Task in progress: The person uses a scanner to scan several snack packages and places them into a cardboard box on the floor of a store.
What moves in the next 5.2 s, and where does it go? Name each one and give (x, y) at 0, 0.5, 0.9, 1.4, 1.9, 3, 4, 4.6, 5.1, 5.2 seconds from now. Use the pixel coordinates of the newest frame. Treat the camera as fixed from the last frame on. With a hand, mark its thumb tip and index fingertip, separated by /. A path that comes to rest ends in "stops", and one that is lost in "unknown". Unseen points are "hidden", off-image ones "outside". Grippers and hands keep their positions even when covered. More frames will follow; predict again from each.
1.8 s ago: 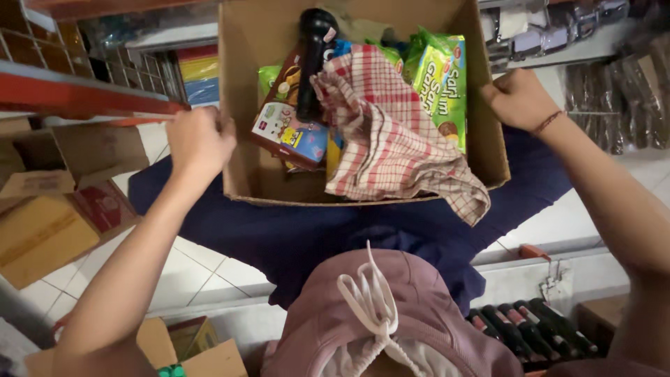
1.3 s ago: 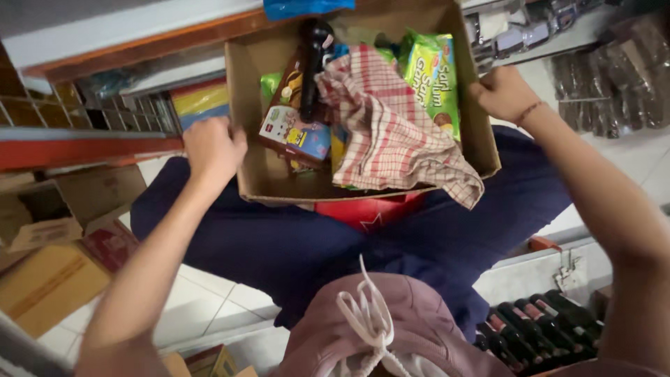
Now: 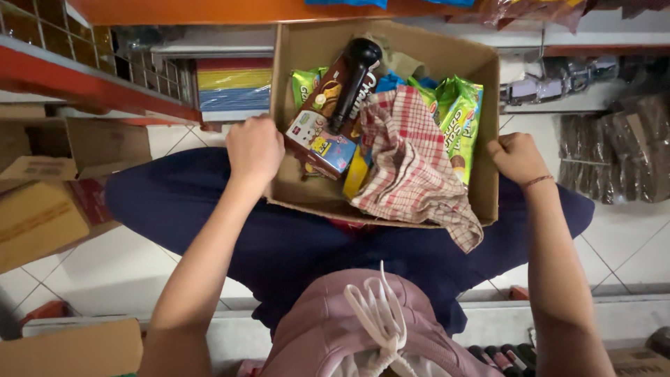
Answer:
open cardboard box of snacks: (384, 126) (386, 129) (391, 129) (383, 125) (375, 120) (371, 119) (368, 130) stops
black handheld barcode scanner: (356, 76) (356, 76) (356, 76) (356, 76) (356, 76) (356, 76) (335, 77) (350, 59) (339, 55) (342, 45)
red and white plaid cloth: (411, 165) (411, 165) (411, 165) (411, 165) (411, 165) (411, 165) (411, 165) (373, 171) (460, 82) (463, 71)
left hand: (275, 130)/(269, 133) (279, 140)/(270, 141) (283, 138)/(274, 138) (272, 147)/(258, 156) (270, 132)/(257, 140) unknown
right hand: (492, 143)/(497, 155) (491, 149)/(500, 159) (496, 149)/(506, 158) (492, 142)/(499, 152) (480, 126)/(487, 136) (475, 121)/(481, 129) (467, 116)/(480, 123) (378, 204)/(371, 142) (496, 91)/(500, 73) (500, 80)/(483, 59)

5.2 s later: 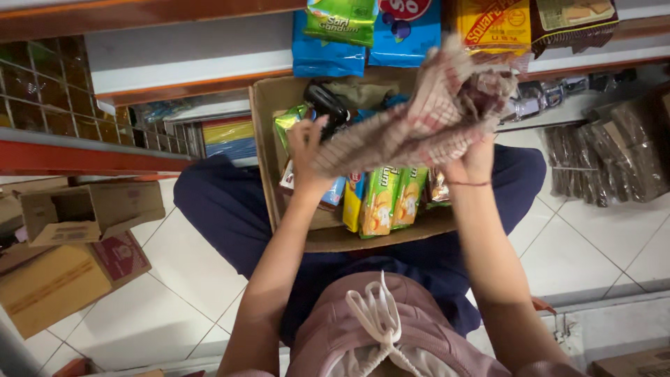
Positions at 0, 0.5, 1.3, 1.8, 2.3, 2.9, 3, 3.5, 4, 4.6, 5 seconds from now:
open cardboard box of snacks: (363, 161) (363, 161) (363, 161) (363, 161) (366, 157) (361, 174) (364, 178) (353, 189) (350, 187) (373, 192) (371, 184)
black handheld barcode scanner: (327, 109) (326, 140) stops
red and white plaid cloth: (434, 117) (343, 156) (311, 134) (295, 236) stops
olive green rag: (361, 95) (350, 92) (356, 103) (308, 133) (279, 123) (275, 155) (279, 161) (269, 179) (245, 175) (267, 161) (263, 141)
left hand: (339, 148)/(326, 126) (329, 151)/(324, 129) (330, 146)/(305, 118) (313, 138)/(280, 122) (269, 122)/(242, 109) (265, 161)/(242, 139) (268, 168)/(245, 148) (256, 188)/(234, 167) (225, 184)/(191, 158) (244, 161)/(212, 125) (245, 145)/(220, 120)
right hand: (476, 108)/(458, 91) (370, 106)/(368, 101) (376, 132)/(380, 122) (417, 128)/(422, 108) (449, 96)/(461, 95) (470, 97)/(453, 100) (457, 100)/(439, 108) (418, 131)/(408, 138) (418, 144)/(413, 149) (463, 159)/(466, 161) (481, 160)/(487, 160)

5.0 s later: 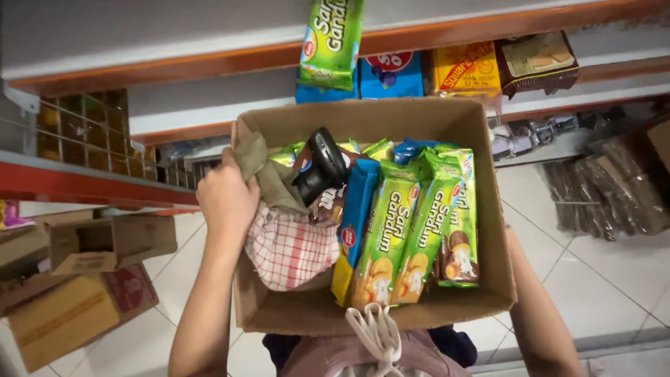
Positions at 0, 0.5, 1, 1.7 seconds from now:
olive green rag: (267, 174) (223, 171) (345, 191) (204, 69)
left hand: (252, 178)/(231, 156) (250, 167)/(227, 148) (301, 195)/(227, 114) (227, 108)/(233, 75)
right hand: (476, 196)/(482, 196) (418, 157)/(393, 130) (350, 215)/(341, 196) (358, 88)/(340, 50)

